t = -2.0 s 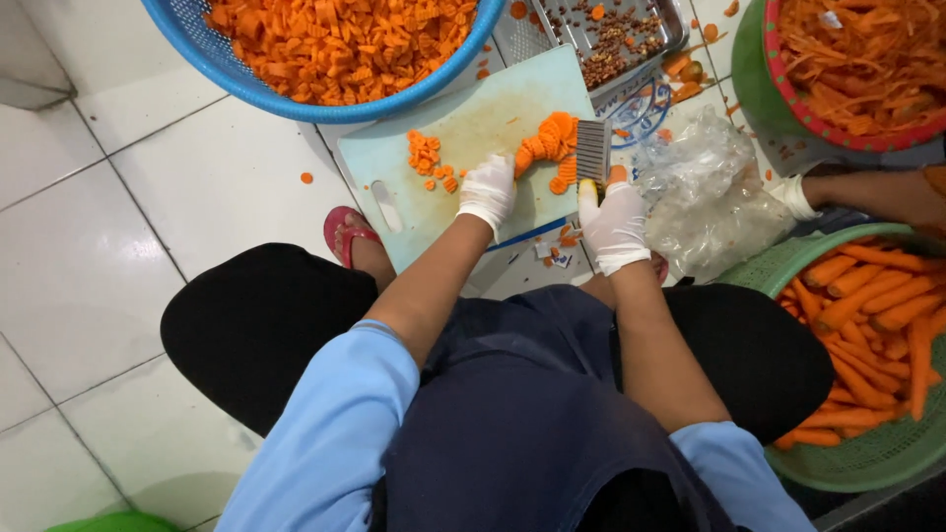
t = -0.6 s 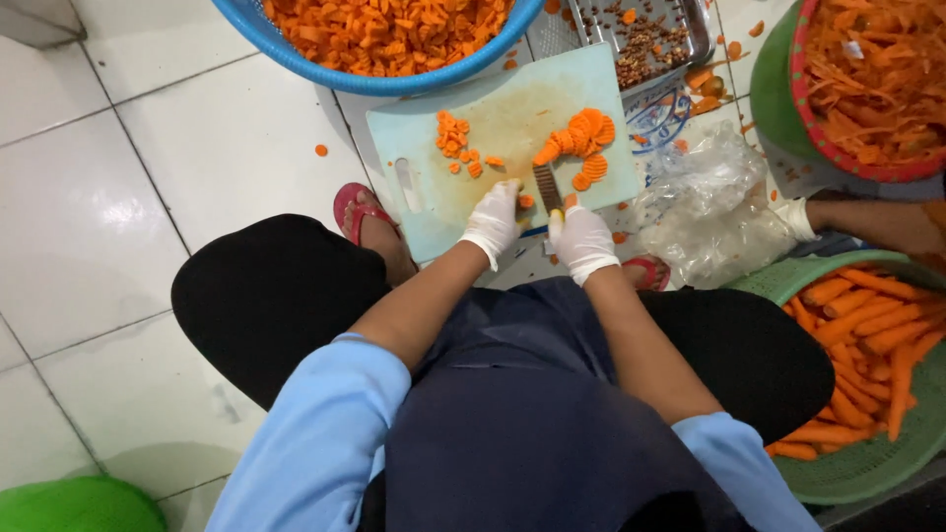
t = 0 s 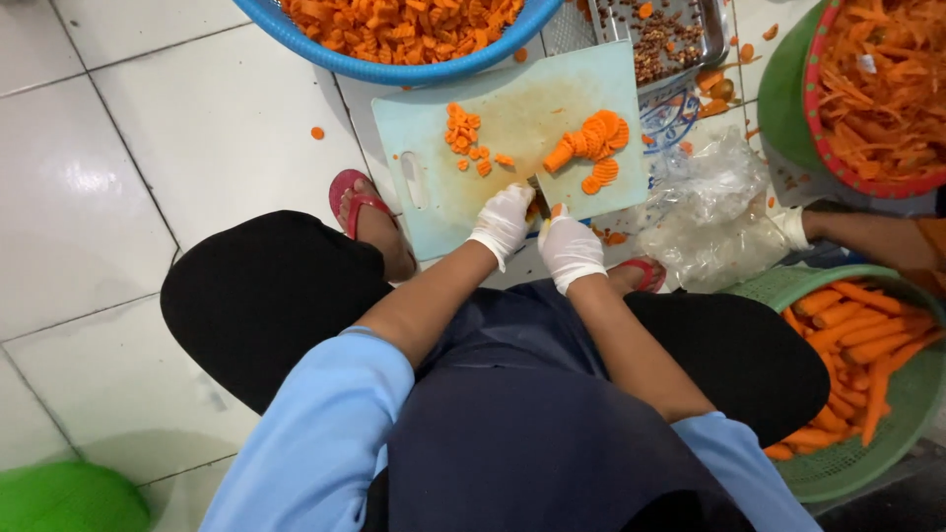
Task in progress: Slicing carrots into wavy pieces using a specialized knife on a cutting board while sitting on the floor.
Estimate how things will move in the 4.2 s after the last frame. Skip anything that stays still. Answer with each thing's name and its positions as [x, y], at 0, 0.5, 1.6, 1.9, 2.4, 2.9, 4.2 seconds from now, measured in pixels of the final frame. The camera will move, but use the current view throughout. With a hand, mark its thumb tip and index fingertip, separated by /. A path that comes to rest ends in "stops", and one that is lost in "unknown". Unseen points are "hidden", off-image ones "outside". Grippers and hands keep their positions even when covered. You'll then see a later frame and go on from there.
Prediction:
crinkle-cut knife with yellow handle: [540, 199] [557, 184] [629, 163] [629, 163] [620, 168] [610, 173] [539, 185]
small stack of carrot slices: [557, 157] [557, 157] [566, 143] [560, 148] hidden hidden [531, 191]
left hand: [533, 212]/[528, 203] [534, 211]/[527, 195] [561, 163]/[552, 139] [558, 163]/[550, 145] [548, 181]/[539, 181] [539, 195]/[542, 174] [538, 198]/[526, 192]
right hand: [546, 221]/[567, 211] [558, 206]/[573, 224] [620, 193]/[640, 185] [617, 193]/[644, 183] [611, 198]/[632, 191] [602, 201]/[621, 203] [546, 207]/[562, 200]

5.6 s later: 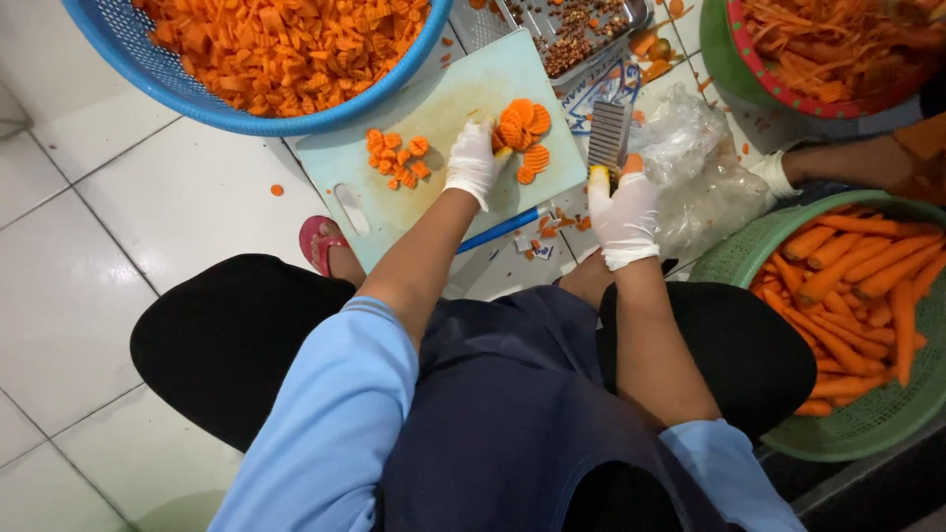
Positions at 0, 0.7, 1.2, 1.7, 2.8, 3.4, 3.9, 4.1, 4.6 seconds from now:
crinkle-cut knife with yellow handle: [608, 137] [559, 150] [487, 183] [475, 192] [544, 139] [599, 126] [589, 129] [588, 127] [564, 138]
small stack of carrot slices: [501, 139] [488, 170] [478, 192] [478, 199] [422, 145] stops
stack of wavy carrot slices: hidden hidden [511, 132] [511, 132] [511, 132] [524, 133] [495, 194] [492, 190] [489, 197]
left hand: [511, 154]/[495, 125] [475, 180]/[470, 177] [482, 209]/[469, 191] [482, 204]/[476, 197] [489, 193]/[487, 193] [514, 125]/[519, 107] [492, 195]/[490, 184] [501, 190]/[480, 180] [503, 180]/[488, 186]
right hand: [594, 172]/[615, 167] [554, 184]/[574, 170] [497, 204]/[515, 208] [480, 214]/[500, 223] [542, 170]/[561, 163] [593, 161]/[602, 155] [575, 157]/[604, 149] [572, 156]/[600, 146] [552, 170]/[583, 154]

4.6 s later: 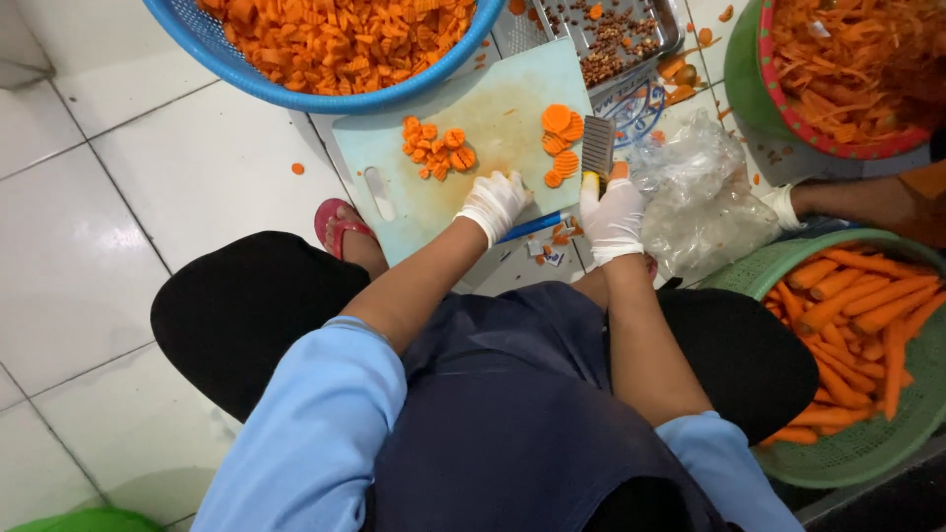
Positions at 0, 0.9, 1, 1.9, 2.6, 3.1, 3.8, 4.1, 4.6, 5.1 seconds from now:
crinkle-cut knife with yellow handle: [597, 148] [507, 190] [506, 193] [501, 196] [500, 196] [546, 165] [613, 140] [649, 123] stops
stack of wavy carrot slices: [512, 198] [503, 210] [505, 210] [512, 205] [518, 198] [516, 196] [448, 141] [461, 158] stops
stack of wavy carrot slices: [560, 123] [560, 123] [560, 123] [560, 123] [560, 123] [560, 123] [560, 123] [574, 128] [590, 116] hidden
left hand: [529, 182]/[514, 187] [508, 216]/[502, 198] [509, 218]/[503, 199] [513, 215]/[505, 203] [506, 212]/[501, 203] [503, 205]/[497, 195] [491, 170]/[486, 165] [559, 126]/[576, 106] [591, 119]/[600, 114] [575, 124]/[574, 117]
right hand: [582, 177]/[613, 166] [510, 210]/[529, 224] [510, 209]/[529, 222] [501, 215]/[519, 231] [502, 215]/[523, 230] [541, 196]/[564, 202] [597, 168]/[617, 162] [637, 160]/[640, 152] [639, 156]/[644, 150] [627, 152]/[650, 149]

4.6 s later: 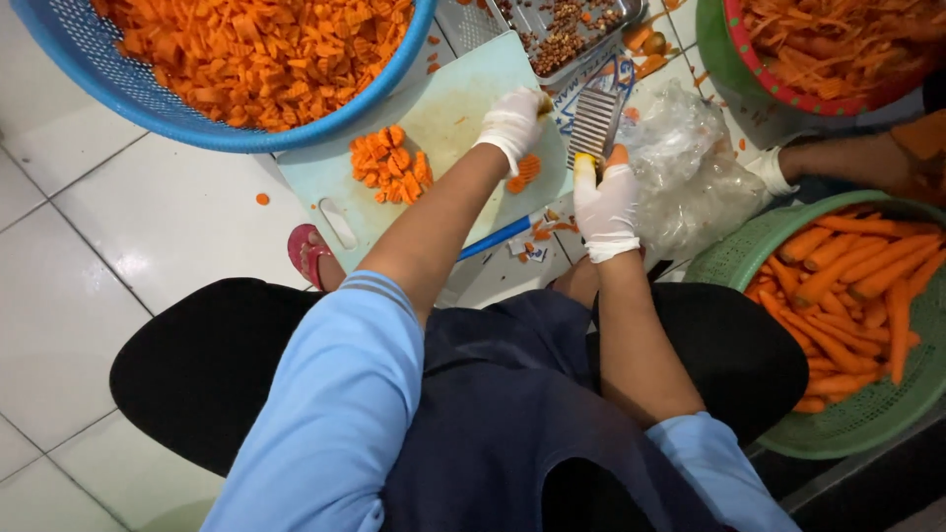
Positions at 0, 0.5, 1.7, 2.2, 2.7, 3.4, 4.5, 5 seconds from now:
crinkle-cut knife with yellow handle: [593, 127] [589, 128] [463, 208] [461, 208] [455, 211] [461, 205] [467, 200] [449, 214]
stack of wavy carrot slices: [538, 115] hidden [454, 215] [460, 224] [462, 223] [460, 217] [457, 213] [467, 210]
left hand: [539, 118]/[548, 110] [526, 122]/[524, 115] [464, 236]/[445, 203] [467, 231]/[458, 215] [472, 229]/[462, 212] [466, 226]/[460, 208] [461, 223]/[454, 208] [457, 227]/[446, 211]
right hand: [584, 165]/[589, 156] [572, 160]/[598, 152] [471, 231]/[495, 224] [467, 231]/[489, 231] [456, 228]/[485, 237] [461, 230]/[487, 234] [463, 222]/[492, 218] [455, 245]/[473, 235]

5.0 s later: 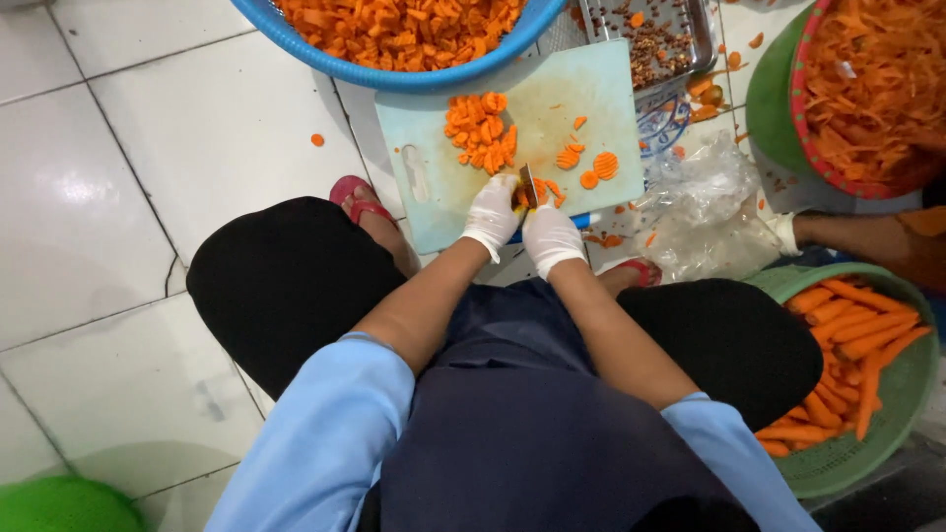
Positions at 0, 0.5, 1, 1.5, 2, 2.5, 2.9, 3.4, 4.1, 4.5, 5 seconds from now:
crinkle-cut knife with yellow handle: [529, 188] [593, 160] [696, 157] [763, 158] [668, 163] [550, 172] [580, 154] [636, 155] [596, 172] [624, 159] [606, 163]
stack of wavy carrot slices: [541, 191] [546, 195] [507, 155] [495, 149] [495, 149] [495, 149] [495, 149] [495, 149] hidden hidden hidden
wavy carrot slices: [568, 157] [568, 157] [568, 157] [584, 154] [543, 186] [529, 163] hidden hidden hidden hidden hidden
round wavy carrot slices: [603, 167] [603, 167] [603, 167] [603, 167] [603, 167] [603, 167] [603, 167] [603, 167] [606, 161] [600, 162] [577, 172]
left hand: [526, 205]/[519, 187] [523, 194]/[526, 177] [548, 192]/[549, 192] [597, 150]/[598, 151] [545, 168]/[547, 172] [530, 167]/[533, 180] [547, 158]/[531, 168] [601, 161]/[592, 166] [583, 165]/[585, 170] [592, 147]/[586, 147] [575, 174]/[581, 168]
right hand: [530, 217]/[543, 214] [587, 192]/[604, 168] [677, 190]/[696, 187] [736, 194]/[761, 187] [660, 198]/[681, 189] [557, 195]/[570, 196] [581, 177]/[595, 197] [632, 175]/[644, 186] [591, 198]/[600, 207] [616, 175]/[626, 190] [604, 181]/[615, 188]

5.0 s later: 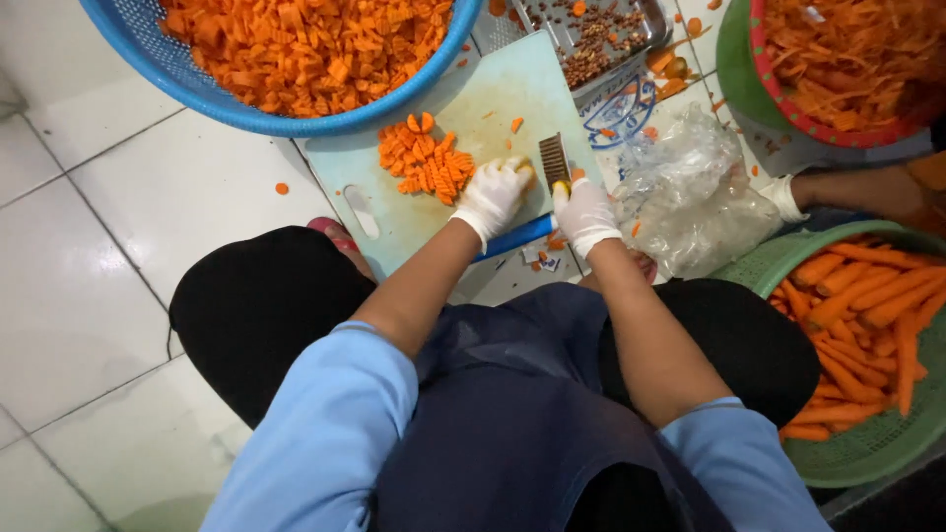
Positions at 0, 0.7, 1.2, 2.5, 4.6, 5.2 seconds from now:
crinkle-cut knife with yellow handle: [554, 163] [530, 169] [526, 170] [632, 64] [901, 308] [896, 329]
light blue cutting board: [454, 152] [454, 152] [454, 152] [468, 182] [418, 187] [498, 195]
round wavy carrot slices: [526, 177] [525, 183] [539, 175] [560, 163] hidden hidden
left hand: [522, 180]/[527, 174] [511, 183]/[512, 186] [513, 179]/[515, 185] [346, 226]/[352, 222] [311, 214]/[315, 228] [473, 270]/[459, 240]
right hand: [554, 182]/[571, 186] [533, 190]/[555, 188] [531, 199]/[546, 192] [622, 101]/[644, 101] [903, 376]/[915, 382] [858, 327]/[867, 331]

